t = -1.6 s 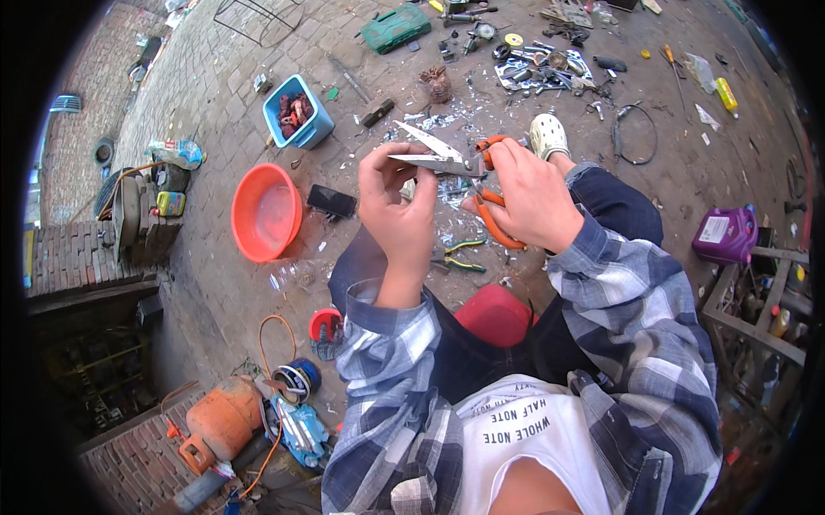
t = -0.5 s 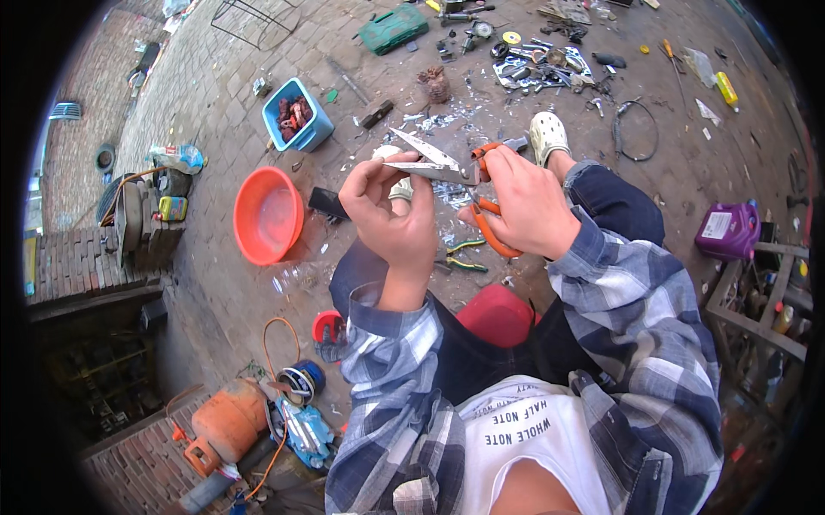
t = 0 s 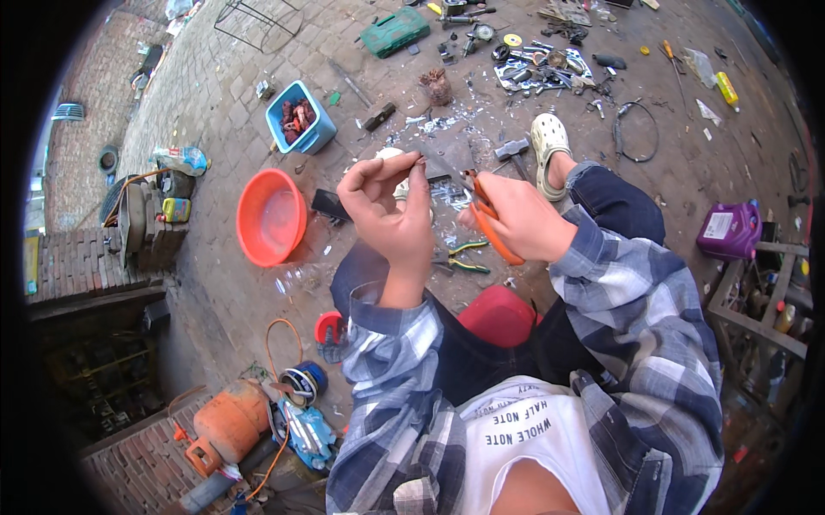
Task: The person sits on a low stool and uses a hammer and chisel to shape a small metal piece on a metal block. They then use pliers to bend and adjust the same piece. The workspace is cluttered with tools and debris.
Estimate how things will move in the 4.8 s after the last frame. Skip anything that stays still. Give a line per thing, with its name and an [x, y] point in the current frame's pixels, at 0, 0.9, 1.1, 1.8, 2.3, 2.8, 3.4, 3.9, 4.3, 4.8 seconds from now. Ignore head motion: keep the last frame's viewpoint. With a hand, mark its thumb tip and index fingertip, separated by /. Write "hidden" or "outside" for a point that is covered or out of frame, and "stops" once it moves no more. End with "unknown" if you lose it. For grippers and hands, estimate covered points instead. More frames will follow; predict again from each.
orange-handled metal shears: [464, 187] [466, 171] [468, 170] [467, 173] [468, 163] [515, 126] [509, 136] [507, 129] [470, 167] [469, 168]
small copper ring piece: [420, 160] [419, 155] [419, 155] [418, 157] [417, 158] [474, 162] [471, 175] [461, 172] hidden hidden
left hand: [424, 169]/[379, 161] [422, 168]/[382, 153] [424, 169]/[384, 156] [428, 172]/[390, 167] [422, 170]/[385, 165] [467, 181]/[453, 162] [460, 181]/[464, 167] [449, 174]/[457, 166] [425, 168]/[425, 157] [424, 166]/[424, 159]
right hand: [462, 217]/[483, 196] [466, 211]/[486, 167] [470, 206]/[490, 162] [463, 210]/[490, 168] [462, 197]/[479, 202] [477, 172]/[479, 160] [479, 182]/[479, 169] [477, 176]/[482, 169] [464, 202]/[493, 160] [462, 205]/[491, 163]

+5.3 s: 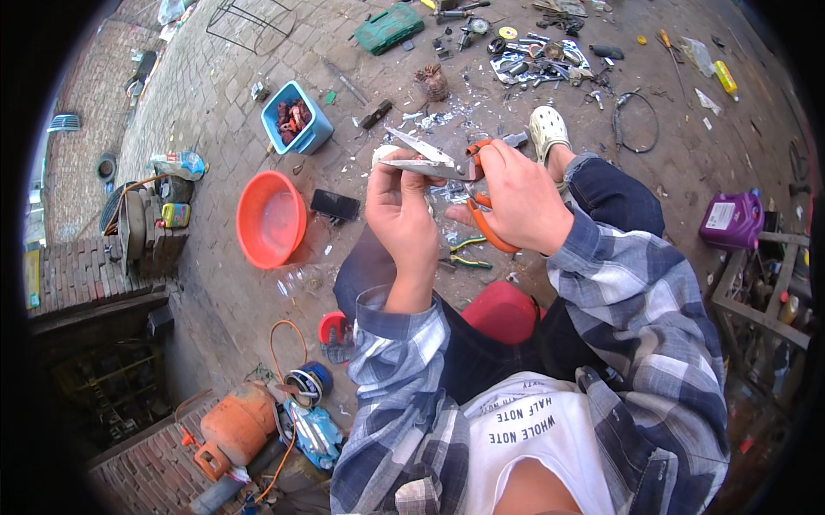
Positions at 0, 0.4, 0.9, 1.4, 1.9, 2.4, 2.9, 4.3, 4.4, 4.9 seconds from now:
orange-handled metal shears: [460, 170] [460, 173] [457, 170] [452, 168] [455, 169] [454, 169] [453, 167] [442, 194] [441, 195] [443, 180]
left hand: [414, 162]/[417, 159] [417, 165]/[418, 162] [410, 164]/[415, 160] [403, 163]/[409, 159] [410, 162]/[412, 157] [405, 163]/[409, 159] [404, 163]/[408, 161] [395, 187]/[386, 174] [393, 187]/[386, 174] [402, 182]/[401, 164]
right hand: [451, 214]/[483, 167] [454, 209]/[484, 170] [452, 201]/[476, 162] [451, 199]/[475, 166] [451, 203]/[472, 161] [454, 200]/[475, 158] [456, 197]/[476, 155] [441, 232]/[470, 199] [441, 236]/[468, 202] [458, 205]/[480, 165]

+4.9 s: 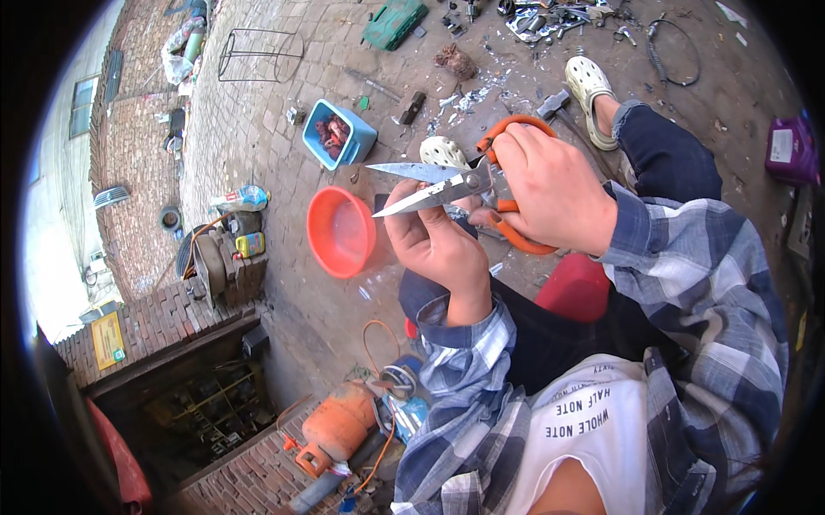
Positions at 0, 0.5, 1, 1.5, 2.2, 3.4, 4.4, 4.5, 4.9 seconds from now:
left hand: [425, 198]/[420, 180] [421, 197]/[416, 184] [412, 198]/[408, 179] [422, 191]/[408, 175] [430, 195]/[413, 174] [424, 196]/[405, 181] [421, 188]/[396, 176] [422, 190]/[400, 178] [425, 195]/[409, 183]
right hand: [496, 201]/[506, 155] [487, 216]/[505, 173] [479, 213]/[501, 170] [481, 211]/[503, 163] [487, 214]/[507, 159] [480, 221]/[506, 175] [479, 220]/[501, 167] [479, 220]/[501, 167] [479, 234]/[505, 181]

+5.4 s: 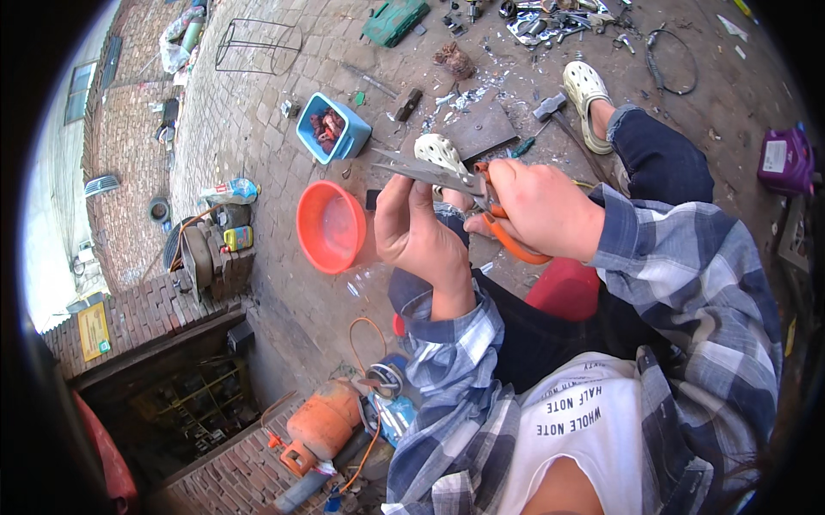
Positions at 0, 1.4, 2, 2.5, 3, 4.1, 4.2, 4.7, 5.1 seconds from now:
orange-handled metal shears: [472, 184] [472, 188] [463, 174] [465, 178] [496, 129] [524, 88] [523, 90] [525, 83] [519, 87]
small copper ring piece: hidden hidden hidden hidden [421, 157] [473, 159] stops
left hand: [423, 183]/[408, 173] [413, 184]/[400, 171] [404, 183]/[388, 162] [408, 186]/[399, 170] [412, 173]/[409, 148] [454, 165]/[473, 152] [453, 165]/[473, 153] [467, 165]/[475, 153] [474, 167]/[477, 155]
right hand: [481, 221]/[504, 185] [476, 222]/[500, 190] [479, 203]/[492, 168] [475, 209]/[500, 173] [475, 161]/[497, 173] [488, 156]/[485, 148] stops

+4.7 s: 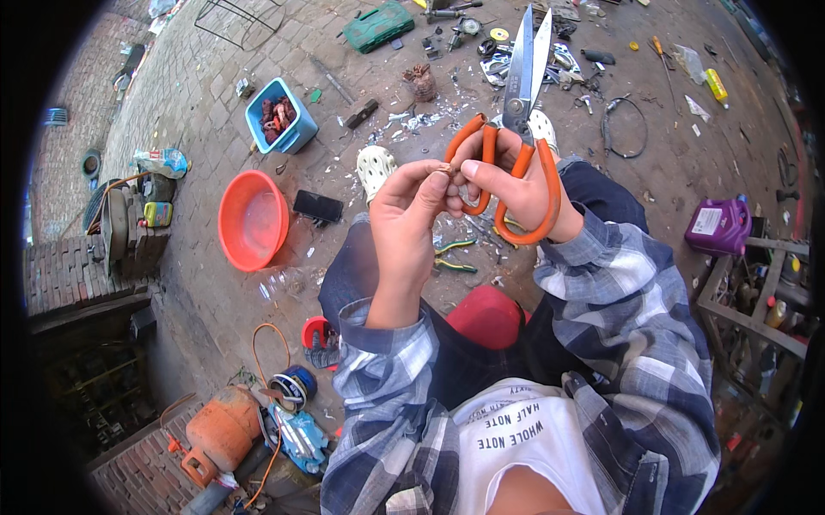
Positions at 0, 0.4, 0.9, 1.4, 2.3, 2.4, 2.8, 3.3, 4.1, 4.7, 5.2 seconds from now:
orange-handled metal shears: [516, 113] [510, 116] [504, 115] [499, 119] [498, 136] [494, 134] [491, 137] [495, 144] [494, 136] [492, 154] [463, 162]
small copper ring piece: [447, 169] [449, 171] [452, 171] [447, 172] [439, 170] [444, 170] [447, 172] [458, 175] [449, 170] [456, 170] [418, 168]
left hand: [438, 175]/[446, 166] [443, 178]/[448, 168] [445, 178]/[449, 169] [439, 177]/[454, 173] [429, 173]/[433, 170] [437, 175]/[439, 174] [443, 175]/[445, 175] [454, 180]/[456, 179] [442, 173]/[445, 164] [448, 180]/[439, 163] [416, 183]/[398, 165]
right hand: [467, 169]/[460, 163] [465, 172]/[459, 168] [467, 173]/[463, 170] [467, 173]/[473, 168] [462, 172]/[465, 155] [460, 175]/[465, 160] [461, 177]/[467, 161] [465, 183]/[476, 164] [461, 179]/[467, 163] [463, 168]/[470, 153] [448, 207]/[476, 168]

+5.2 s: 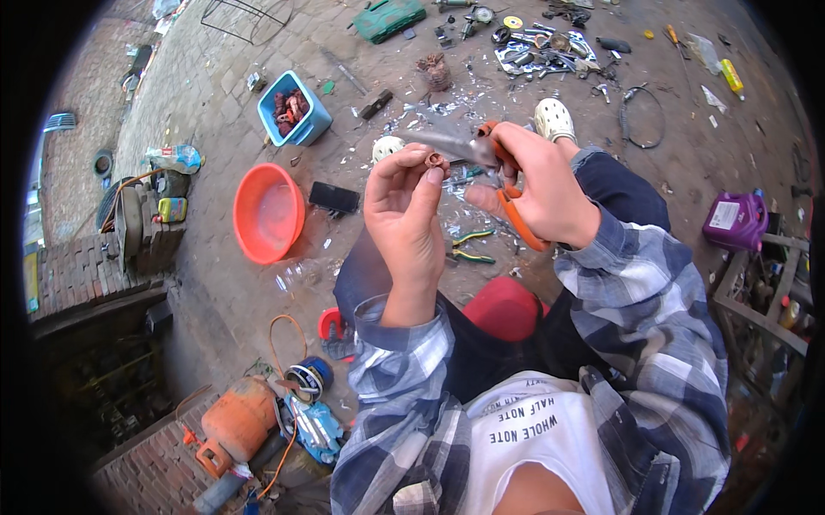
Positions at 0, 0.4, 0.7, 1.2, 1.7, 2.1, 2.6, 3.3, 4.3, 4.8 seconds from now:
orange-handled metal shears: [482, 153] [462, 171] [457, 174] [455, 177] [457, 194] [474, 161] [456, 178] stops
small copper ring piece: [436, 160] [412, 162] hidden hidden hidden [394, 162] [383, 159] [380, 158] [370, 162] [366, 162]
left hand: [434, 175]/[415, 156] [418, 175]/[392, 158] [404, 174]/[380, 158] [398, 176]/[385, 167] [403, 179]/[391, 168] [392, 172]/[374, 160] [380, 175]/[366, 158] [378, 175]/[369, 156] [372, 178]/[365, 157] [359, 179]/[360, 162]
right hand: [468, 199]/[496, 158] [456, 208]/[489, 171] [452, 213]/[485, 174] [450, 211]/[481, 172] [445, 220]/[481, 191] [460, 193]/[492, 173] [454, 217]/[482, 173] [451, 219]/[477, 181] [461, 217]/[488, 182] [461, 218]/[490, 177]

